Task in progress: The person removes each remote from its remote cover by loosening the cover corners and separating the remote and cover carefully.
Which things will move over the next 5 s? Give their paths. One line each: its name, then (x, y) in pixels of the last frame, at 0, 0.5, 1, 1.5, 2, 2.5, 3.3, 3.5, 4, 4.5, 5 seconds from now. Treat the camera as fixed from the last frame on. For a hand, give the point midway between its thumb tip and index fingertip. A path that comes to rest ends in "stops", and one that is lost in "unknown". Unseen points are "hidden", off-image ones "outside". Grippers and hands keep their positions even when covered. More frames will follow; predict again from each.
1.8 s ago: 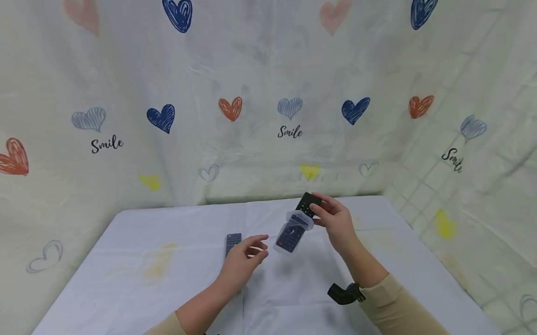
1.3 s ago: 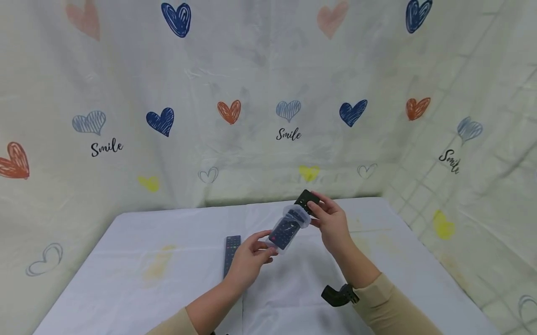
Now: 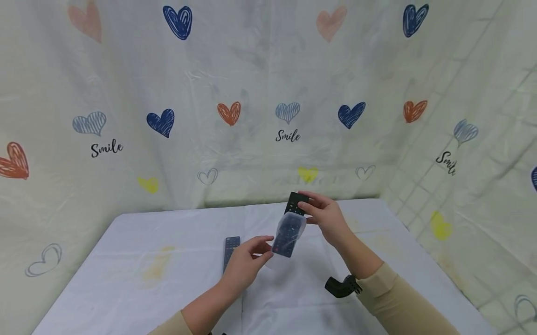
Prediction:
black remote with red button: (291, 224) (290, 222) (292, 219) (297, 217) (293, 223) (295, 218) (300, 216) (297, 225) (289, 243) (284, 248) (286, 248)
translucent silicone remote cover: (286, 240) (284, 240) (283, 238) (280, 240) (278, 250) (270, 251) (245, 253) (229, 251) (186, 263) (179, 272) (180, 273)
left hand: (281, 246) (279, 248) (279, 245) (277, 248) (279, 247) (273, 248) (249, 243) (232, 240) (189, 251) (183, 264) (180, 255)
right hand: (306, 198) (307, 196) (310, 192) (316, 193) (310, 197) (315, 195) (321, 193) (314, 201) (302, 218) (298, 222) (300, 222)

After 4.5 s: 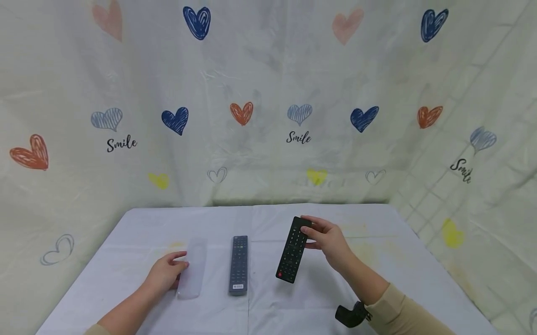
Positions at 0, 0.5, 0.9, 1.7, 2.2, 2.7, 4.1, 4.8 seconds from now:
translucent silicone remote cover: (192, 268) (205, 270) stops
left hand: (193, 261) (190, 252) (244, 248) (289, 257) (273, 249) (269, 239) (283, 226) (286, 229)
right hand: (308, 224) (310, 224) (308, 218) (308, 216) (312, 230) (309, 244) (297, 229) (299, 232)

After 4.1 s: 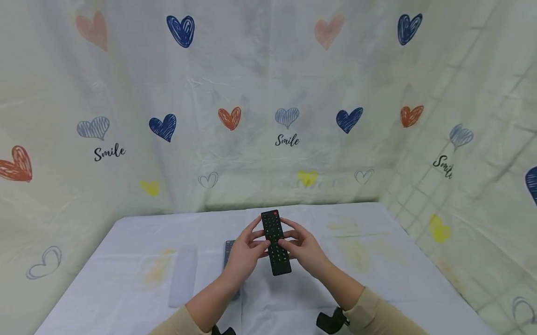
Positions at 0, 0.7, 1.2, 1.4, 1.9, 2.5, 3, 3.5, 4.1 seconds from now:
black remote with red button: (276, 242) (275, 240) (282, 253) (284, 256) (285, 258) (277, 261) stops
long black remote: (228, 253) (228, 253) (228, 253) (228, 253) (228, 253) (228, 253) (228, 253) (228, 253) (220, 260)
long translucent silicone remote cover: (228, 253) (228, 253) (228, 253) (228, 253) (228, 253) (228, 253) (228, 253) (228, 253) (220, 260)
left hand: (272, 228) (275, 230) (286, 250) (287, 254) (286, 258) (283, 252) (253, 243) (227, 256) (229, 264)
right hand: (287, 230) (289, 233) (296, 248) (298, 252) (297, 255) (298, 249) (278, 242) (255, 251) (245, 263)

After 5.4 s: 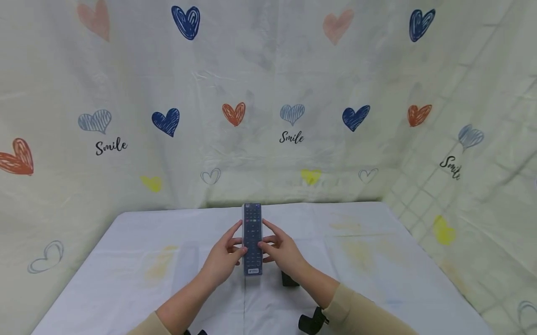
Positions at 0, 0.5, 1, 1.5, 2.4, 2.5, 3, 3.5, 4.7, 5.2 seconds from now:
long black remote: (253, 239) (260, 245) (265, 250) (266, 255) (262, 248) (263, 245) (260, 236) (267, 238) (263, 250) (263, 261)
long translucent silicone remote cover: (253, 239) (260, 245) (265, 250) (266, 255) (262, 248) (263, 245) (260, 236) (267, 238) (263, 250) (263, 261)
left hand: (250, 235) (259, 241) (264, 243) (264, 226) (254, 226) (251, 225) (240, 217) (238, 220) (240, 248) (246, 264)
right hand: (267, 231) (278, 217) (278, 216) (273, 227) (274, 231) (275, 235) (279, 248) (280, 245) (290, 236) (289, 238)

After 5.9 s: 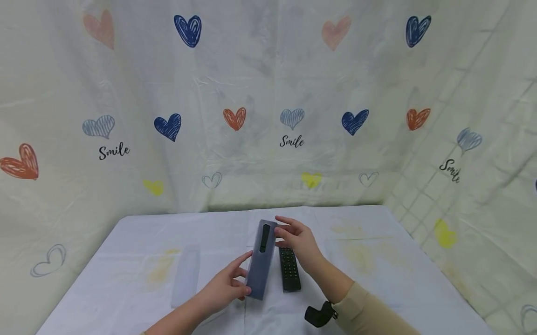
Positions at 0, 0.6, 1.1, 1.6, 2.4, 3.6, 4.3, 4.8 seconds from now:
left hand: (259, 271) (263, 266) (261, 254) (261, 231) (257, 238) (253, 236) (261, 238) (263, 238)
right hand: (282, 224) (275, 219) (272, 222) (266, 230) (261, 236) (263, 238) (266, 235) (269, 234)

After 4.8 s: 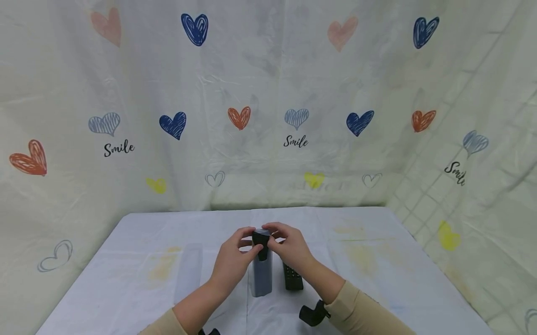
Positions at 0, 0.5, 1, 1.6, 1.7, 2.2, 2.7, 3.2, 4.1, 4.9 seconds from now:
left hand: (267, 237) (267, 240) (265, 241) (266, 239) (265, 239) (264, 237) (262, 238) (263, 238) (261, 248) (261, 266)
right hand: (273, 234) (274, 232) (274, 235) (274, 237) (274, 237) (276, 243) (275, 249) (275, 257) (272, 236) (273, 235)

